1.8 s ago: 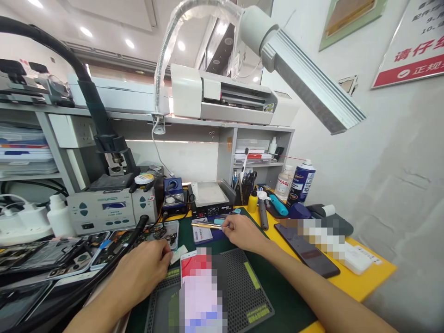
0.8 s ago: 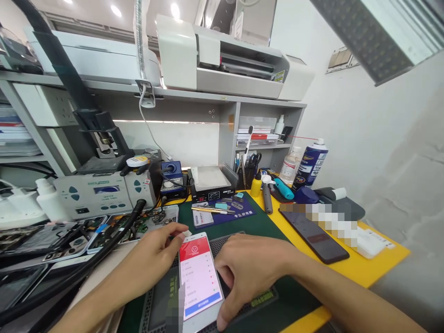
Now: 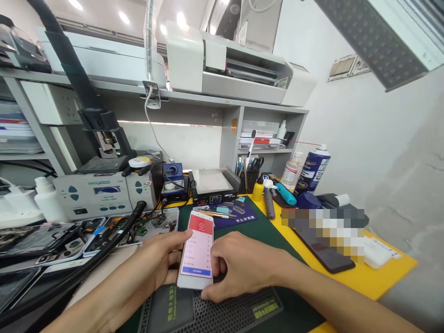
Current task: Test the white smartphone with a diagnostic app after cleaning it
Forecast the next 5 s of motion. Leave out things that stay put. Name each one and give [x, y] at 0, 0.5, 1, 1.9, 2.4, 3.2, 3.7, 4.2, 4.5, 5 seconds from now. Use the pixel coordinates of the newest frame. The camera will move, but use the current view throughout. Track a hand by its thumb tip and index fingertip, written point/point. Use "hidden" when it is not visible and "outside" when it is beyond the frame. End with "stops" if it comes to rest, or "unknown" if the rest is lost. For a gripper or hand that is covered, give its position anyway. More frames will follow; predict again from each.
white smartphone: [197, 250] [190, 250] [194, 243] [203, 251] [204, 253] [201, 250] [201, 251] [202, 252] [202, 252] [213, 258]
left hand: [198, 231]/[205, 235] [191, 218]/[205, 217] [184, 217]/[210, 218] [192, 221]/[228, 227] [192, 224]/[226, 226] [180, 213]/[214, 226] [182, 214]/[215, 228] [183, 215]/[217, 229] [183, 214]/[217, 229] [167, 210]/[172, 216]
right hand: [207, 303]/[220, 280] [205, 296]/[219, 273] [215, 231]/[208, 228] [218, 215]/[214, 228] [218, 216]/[216, 228] [218, 231]/[195, 225] [220, 249]/[195, 231] [221, 252]/[198, 234] [221, 252]/[199, 234] [217, 237]/[208, 240]

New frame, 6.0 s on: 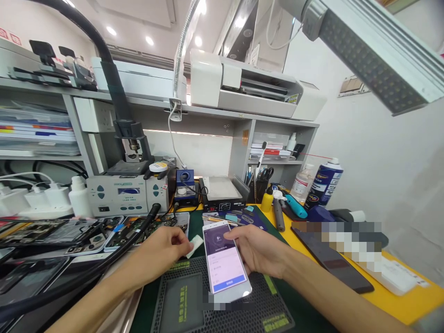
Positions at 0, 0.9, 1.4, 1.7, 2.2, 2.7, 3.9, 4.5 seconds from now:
left hand: [195, 242]/[187, 253] [194, 241]/[187, 248] [187, 245]/[187, 245] [186, 245]/[191, 252] [187, 242]/[196, 242] [181, 253]/[199, 264] [185, 254]/[199, 264] [185, 249]/[195, 258]
right hand: [223, 238]/[215, 245] [224, 238]/[212, 244] [224, 239]/[212, 244] [224, 238]/[213, 244] [223, 242]/[214, 251] [225, 245]/[216, 253] [228, 270]/[215, 245] [232, 255]/[221, 241]

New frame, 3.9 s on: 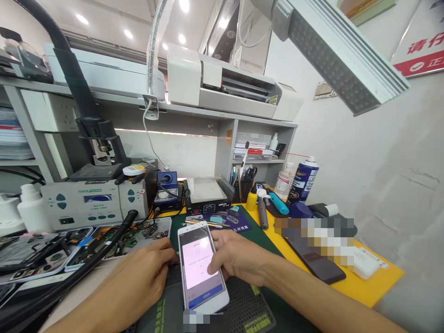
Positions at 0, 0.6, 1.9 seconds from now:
left hand: [164, 264]/[180, 272] [164, 258]/[176, 267] [156, 258]/[172, 265]
right hand: [207, 278]/[195, 251] [213, 260]/[202, 245] [210, 256]/[200, 253]

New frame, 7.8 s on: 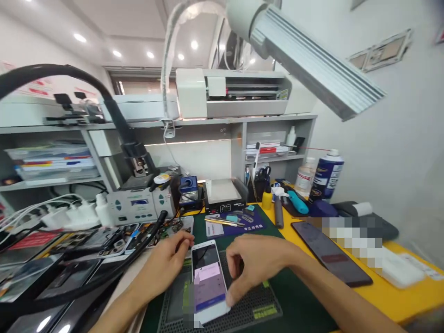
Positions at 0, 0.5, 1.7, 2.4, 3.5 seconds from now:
white smartphone: [209, 280] [206, 277] [200, 247] stops
left hand: [194, 238]/[194, 239] [193, 229]/[195, 232] [181, 241]/[212, 236] [194, 240]/[213, 234] [196, 244]/[206, 240]
right hand: [229, 302]/[240, 279] [221, 319]/[233, 280] [210, 265]/[214, 261] [219, 263]/[203, 233] [210, 257]/[195, 237]

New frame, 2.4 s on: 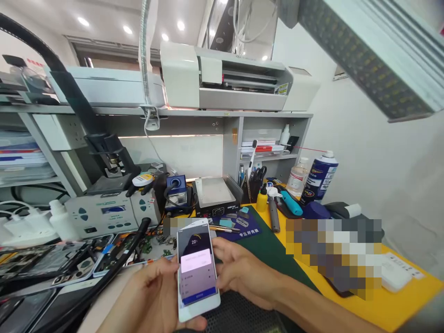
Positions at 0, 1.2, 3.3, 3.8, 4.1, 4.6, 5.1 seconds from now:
white smartphone: [197, 269] [195, 267] [203, 276] [203, 280] stops
left hand: [185, 263]/[208, 250] [188, 266]/[199, 256] [196, 274]/[214, 260] [200, 275]/[214, 271] [199, 275]/[213, 270] [190, 265]/[204, 262] [196, 275]/[212, 266]
right hand: [217, 295]/[196, 253] [206, 286]/[186, 257] [219, 283]/[197, 263] [215, 286]/[194, 264] [214, 287]/[194, 265] [216, 285]/[195, 265] [214, 281]/[193, 262]

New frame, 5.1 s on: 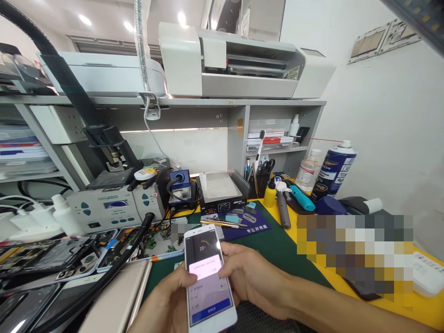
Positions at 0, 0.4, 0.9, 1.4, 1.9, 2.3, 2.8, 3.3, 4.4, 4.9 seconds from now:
left hand: [202, 273]/[219, 263] [203, 274]/[220, 266] [205, 271]/[219, 258] [204, 269]/[224, 268] [198, 266]/[218, 252] [199, 263]/[223, 269] [198, 260]/[223, 262] [199, 260]/[225, 271] [202, 269]/[226, 274] [202, 268]/[227, 268]
right hand: [222, 281]/[198, 259] [221, 278]/[198, 258] [221, 280]/[198, 258] [218, 269]/[199, 262] [217, 250]/[197, 268] [217, 250]/[198, 262] [217, 251]/[199, 264] [215, 256]/[198, 261] [223, 296]/[198, 265] [218, 301]/[197, 265]

